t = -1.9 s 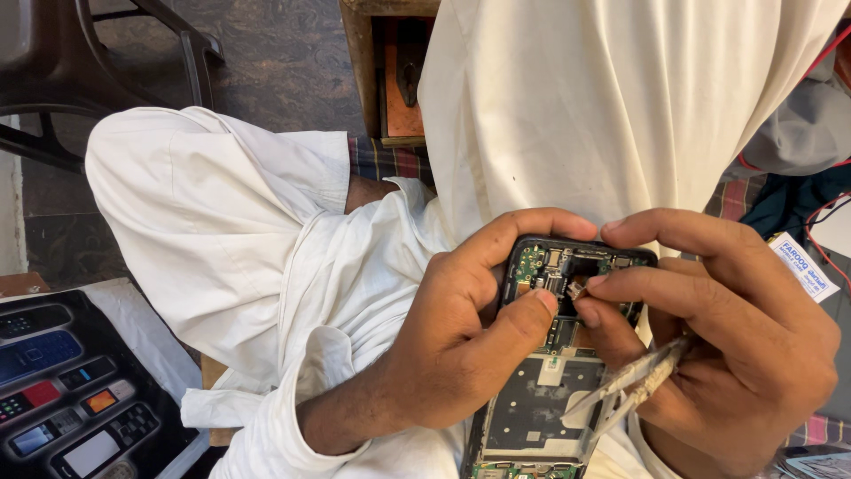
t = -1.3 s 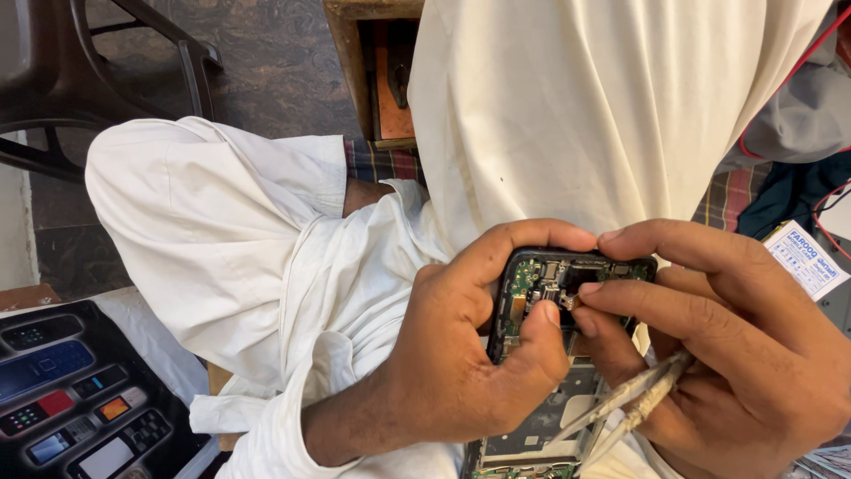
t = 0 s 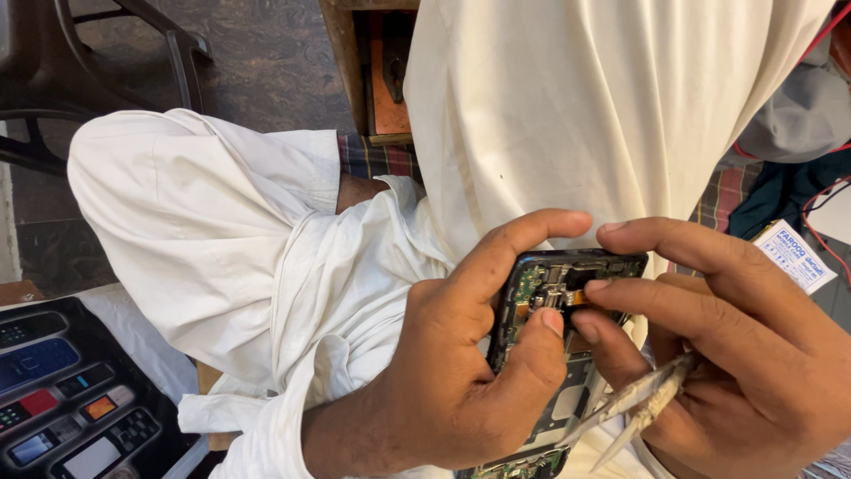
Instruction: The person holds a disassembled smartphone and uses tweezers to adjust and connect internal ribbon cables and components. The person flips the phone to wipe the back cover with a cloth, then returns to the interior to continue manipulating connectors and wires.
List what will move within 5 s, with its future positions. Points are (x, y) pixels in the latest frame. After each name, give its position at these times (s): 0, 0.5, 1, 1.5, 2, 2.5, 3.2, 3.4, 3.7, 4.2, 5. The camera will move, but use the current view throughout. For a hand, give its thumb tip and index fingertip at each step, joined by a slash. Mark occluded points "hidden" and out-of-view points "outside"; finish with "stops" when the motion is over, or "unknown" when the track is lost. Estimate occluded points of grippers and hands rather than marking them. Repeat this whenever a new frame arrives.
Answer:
disassembled smartphone: (558, 389) (549, 381) (552, 378) (559, 383) (563, 387) (565, 378) (567, 377) (568, 379) (575, 369) (568, 367) (558, 406)
metal tweezers: (638, 399) (669, 407) (673, 395) (657, 400) (673, 391) (678, 385) (633, 403) (631, 402) (682, 427) (679, 440) (639, 434)
small module with orange ribbon cable: (576, 298) (572, 300) (568, 296) (569, 299) (572, 307) (580, 301) (579, 300) (578, 299) (605, 337) (606, 360) (566, 333)
left hand: (558, 320)/(577, 214) (546, 310)/(566, 239) (536, 322)/(563, 244) (563, 318)/(577, 229) (561, 332)/(575, 245) (577, 318)/(585, 245) (570, 329)/(587, 249) (569, 319)/(588, 247) (594, 369)/(615, 265) (587, 380)/(616, 270) (555, 362)/(577, 267)
right hand: (582, 308)/(613, 275) (591, 317)/(628, 286) (593, 303)/(621, 287) (583, 311)/(615, 290) (599, 299)/(619, 293) (603, 305)/(625, 276) (597, 317)/(619, 283) (595, 308)/(613, 272) (627, 335)/(644, 316) (628, 361)/(656, 347) (581, 340)/(603, 320)

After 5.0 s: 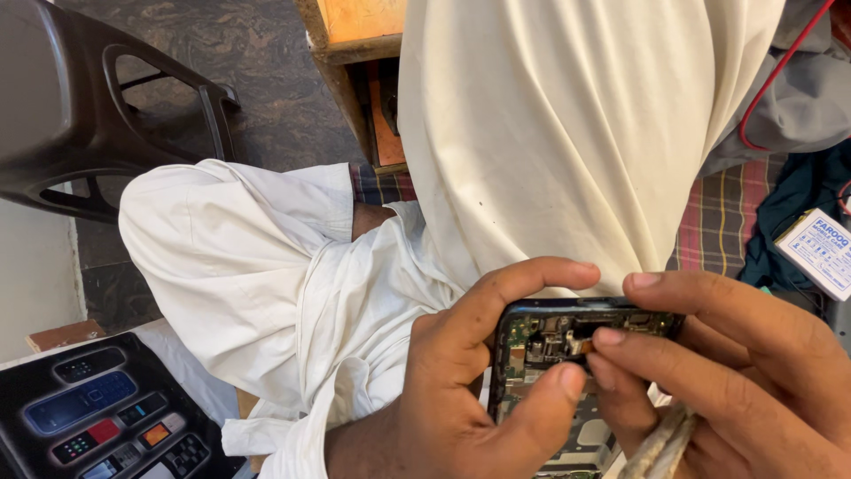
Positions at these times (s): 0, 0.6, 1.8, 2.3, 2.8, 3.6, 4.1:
disassembled smartphone: (574, 419) (582, 399) (573, 390) (578, 391) (583, 398) (584, 404) (576, 400)
metal tweezers: (661, 446) (641, 435) (656, 420) (660, 411) (681, 413) (657, 442) (751, 412)
small module with orange ribbon cable: (580, 345) (581, 329) (574, 321) (582, 318) (592, 329) (579, 330) (581, 334)
left hand: (566, 375)/(582, 278) (576, 359)/(589, 264) (550, 337)/(576, 262) (560, 339)/(579, 256) (578, 339)/(584, 270) (565, 343)/(568, 290) (552, 338)/(559, 302)
right hand: (596, 350)/(615, 330) (602, 343)/(621, 314) (596, 326)/(612, 299) (596, 316)/(622, 294) (597, 334)/(633, 310) (589, 346)/(610, 304) (605, 342)/(608, 269)

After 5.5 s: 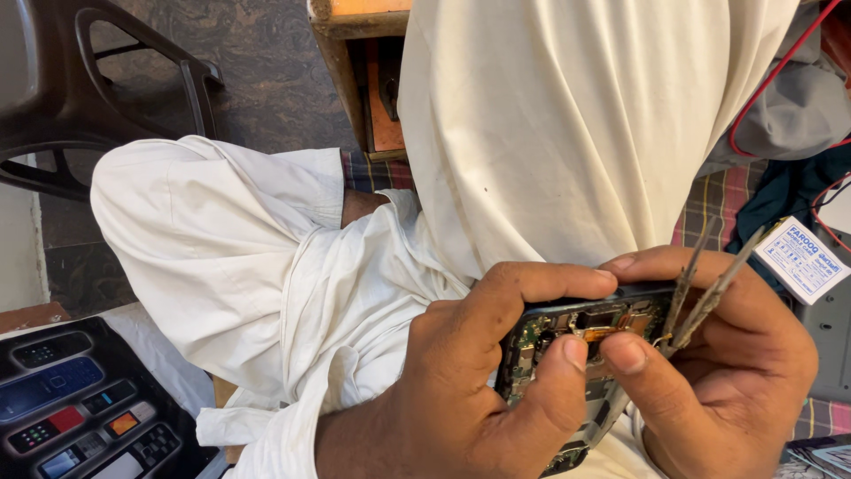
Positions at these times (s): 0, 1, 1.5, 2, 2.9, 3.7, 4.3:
disassembled smartphone: (585, 386) (563, 360) (616, 360) (587, 118) (579, 103) (560, 109) (554, 115)
metal tweezers: (699, 290) (633, 249) (650, 227) (742, 45) (770, 189) (764, 217) (766, 231)
small module with orange ribbon cable: (597, 333) (537, 268) (544, 290) (556, 273) (583, 236) (568, 262) (563, 272)
left hand: (572, 351)/(590, 284) (512, 273)/(510, 227) (521, 293)/(537, 239) (485, 133)/(501, 92) (536, 271)/(501, 109) (553, 244)/(507, 105) (553, 273)/(485, 115)
right hand: (614, 327)/(632, 272) (602, 316)/(636, 215) (618, 286)/(599, 235) (734, 70)/(736, 41) (657, 211)/(629, 159) (650, 233)/(619, 172) (638, 251)/(616, 184)

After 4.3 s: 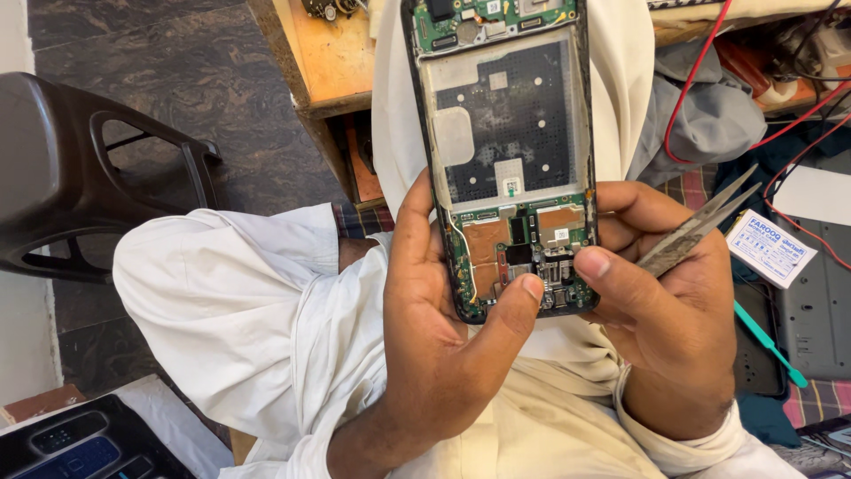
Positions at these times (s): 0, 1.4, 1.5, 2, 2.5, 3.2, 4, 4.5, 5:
disassembled smartphone: (505, 153) (556, 184) (573, 187) (524, 174) (533, 182) (500, 165) (497, 160) (499, 168) (513, 169)
metal tweezers: (698, 226) (740, 328) (743, 340) (708, 348) (675, 365) (675, 302) (662, 328) (673, 329) (672, 377)
small module with orange ribbon cable: (535, 285) (544, 324) (549, 335) (532, 317) (533, 318) (550, 284) (554, 294) (550, 285) (537, 310)
left hand: (525, 286)/(448, 160) (536, 340)/(472, 202) (537, 354)/(482, 214) (515, 340)/(454, 190) (519, 335)/(453, 196) (519, 316)/(454, 177) (512, 324)/(443, 190) (516, 324)/(452, 183) (516, 330)/(452, 194)
right hand: (597, 258)/(571, 203) (595, 304)/(616, 272) (596, 312)/(617, 283) (572, 335)/(578, 297) (562, 315)/(563, 287) (574, 273)/(571, 258) (573, 282)/(576, 265) (572, 279)/(582, 260) (562, 300)/(567, 266)

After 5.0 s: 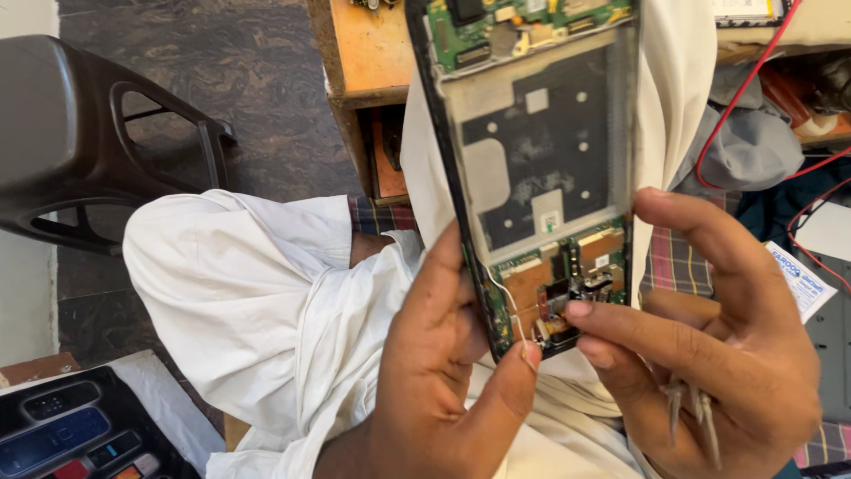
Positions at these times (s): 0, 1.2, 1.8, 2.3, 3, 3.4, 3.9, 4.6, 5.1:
disassembled smartphone: (543, 180) (551, 197) (538, 187) (499, 160) (454, 155) (458, 152) (460, 154) (461, 165) (490, 185)
metal tweezers: (691, 410) (634, 422) (634, 396) (766, 417) (677, 313) (685, 315) (680, 325) (696, 338) (704, 413)
small module with orange ribbon cable: (553, 326) (550, 330) (550, 325) (554, 301) (542, 291) (548, 291) (548, 285) (546, 305) (567, 322)
left hand: (532, 345)/(477, 200) (528, 354)/(483, 228) (524, 341)/(475, 205) (518, 325)/(441, 192) (507, 317)/(410, 191) (512, 309)/(417, 174) (533, 301)/(415, 174) (531, 327)/(408, 199) (545, 348)/(406, 217)
right hand: (580, 318)/(589, 285) (567, 327)/(575, 298) (570, 328)/(583, 301) (604, 320)/(652, 288) (563, 316)/(548, 308) (572, 321)/(554, 308) (564, 322)/(551, 305) (575, 327)/(575, 313) (589, 318)/(619, 293)

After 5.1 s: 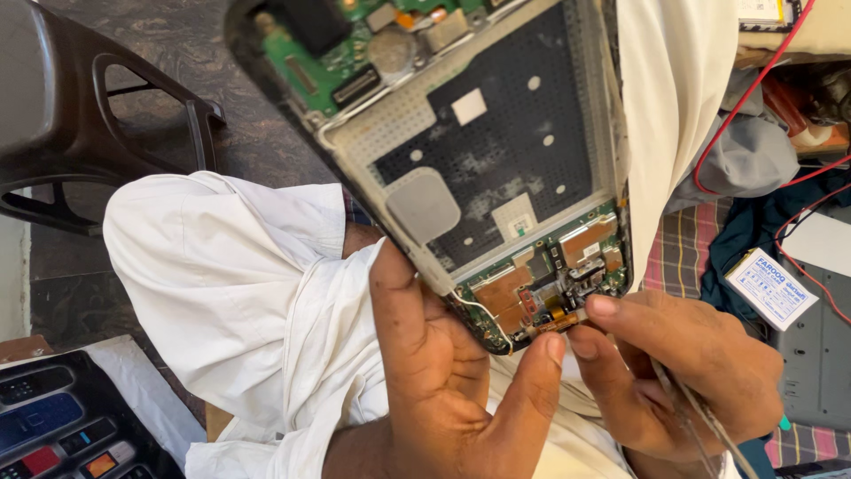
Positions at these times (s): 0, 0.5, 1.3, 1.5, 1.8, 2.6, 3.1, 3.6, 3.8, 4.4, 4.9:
disassembled smartphone: (492, 180) (504, 174) (494, 170) (497, 167) (494, 168) (591, 226) (727, 300) (737, 326) (709, 286) (639, 235) (603, 215)
metal tweezers: (694, 415) (657, 416) (743, 359) (747, 380) (756, 400) (717, 418) (760, 458) (772, 470) (761, 448) (755, 441) (749, 429)
small module with orange ribbon cable: (564, 321) (554, 321) (550, 321) (559, 326) (554, 324) (578, 373) hidden hidden hidden (581, 375) (580, 377)
left hand: (542, 346)/(405, 208) (507, 320)/(438, 197) (495, 304)/(435, 187) (501, 304)/(436, 185) (498, 286)/(450, 166) (544, 380)/(479, 268) (625, 354)/(625, 311) (658, 396)/(651, 327) (669, 271)/(567, 116) (552, 393)/(496, 268) (537, 363)/(481, 245)
right hand: (583, 317)/(616, 294) (556, 335)/(587, 292) (628, 295)/(648, 270) (610, 313)/(647, 255) (595, 338)/(637, 270) (599, 353)/(651, 315) (634, 354)/(686, 341) (635, 356)/(689, 335) (629, 360)/(680, 336) (620, 359)/(677, 343) (624, 363)/(684, 323)

